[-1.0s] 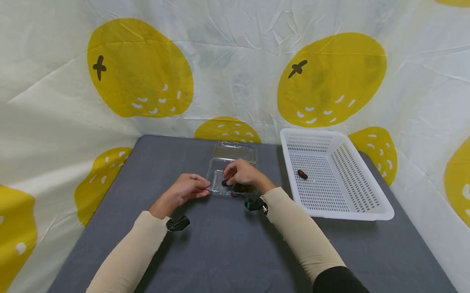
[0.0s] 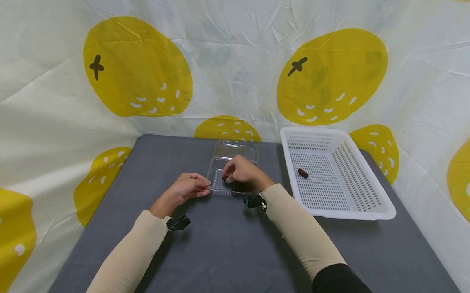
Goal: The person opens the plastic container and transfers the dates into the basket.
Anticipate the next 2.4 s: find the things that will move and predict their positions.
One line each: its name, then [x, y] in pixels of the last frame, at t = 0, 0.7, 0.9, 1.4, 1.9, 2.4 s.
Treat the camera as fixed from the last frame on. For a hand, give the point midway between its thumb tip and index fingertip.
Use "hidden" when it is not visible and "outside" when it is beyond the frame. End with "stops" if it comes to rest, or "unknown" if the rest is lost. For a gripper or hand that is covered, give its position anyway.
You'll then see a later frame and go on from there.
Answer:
dark brown date: [225, 177] [235, 164] [240, 160] [252, 155] [265, 152] [280, 148]
right hand: [229, 180] [240, 166] [244, 162] [257, 157] [271, 153] [285, 150]

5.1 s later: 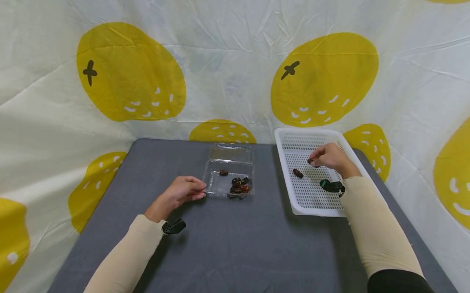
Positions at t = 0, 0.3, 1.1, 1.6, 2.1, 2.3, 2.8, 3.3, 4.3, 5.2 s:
dark brown date: [310, 161] [309, 165] [309, 169] [307, 173] stops
right hand: [316, 162] [315, 165] [314, 169] [314, 170] [308, 163] [303, 158] [291, 153] [277, 151] [248, 159] [229, 172]

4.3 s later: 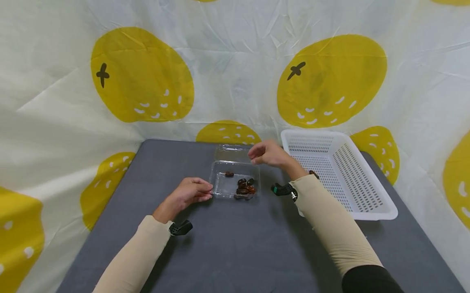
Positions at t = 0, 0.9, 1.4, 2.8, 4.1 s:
dark brown date: [229, 174] [229, 174] [227, 175] [238, 163] [279, 152]
right hand: [254, 160] [235, 173] [231, 177] [242, 166] [286, 153]

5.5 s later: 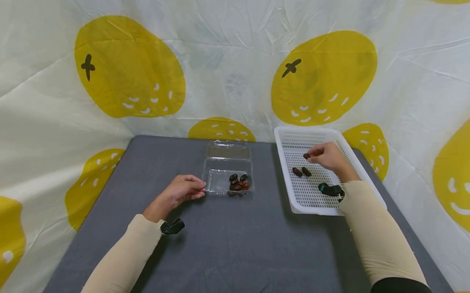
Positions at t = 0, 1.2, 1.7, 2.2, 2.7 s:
dark brown date: [306, 155] [316, 162] [316, 166] [310, 170] [310, 170]
right hand: [313, 158] [323, 163] [323, 166] [318, 162] [304, 154]

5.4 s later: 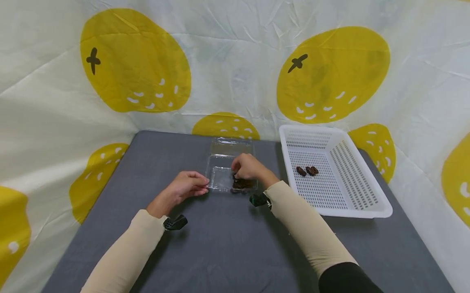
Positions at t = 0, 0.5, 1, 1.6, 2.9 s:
blackish date: [236, 177] [234, 177] [235, 179] [234, 178] [242, 160]
right hand: [239, 174] [238, 176] [238, 173] [238, 178] [245, 161]

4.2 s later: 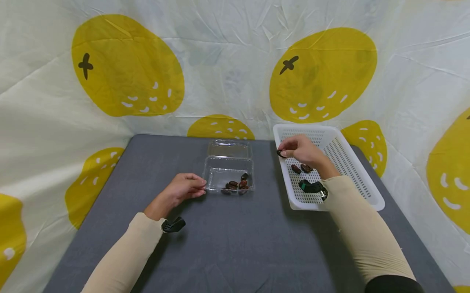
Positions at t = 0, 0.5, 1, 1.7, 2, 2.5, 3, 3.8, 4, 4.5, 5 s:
blackish date: [281, 154] [294, 153] [305, 155] [314, 159] [316, 161] [319, 166] [314, 171] stops
right hand: [285, 153] [299, 153] [311, 154] [320, 158] [321, 160] [324, 166] [322, 163] [298, 148] [290, 148] [272, 154] [255, 164]

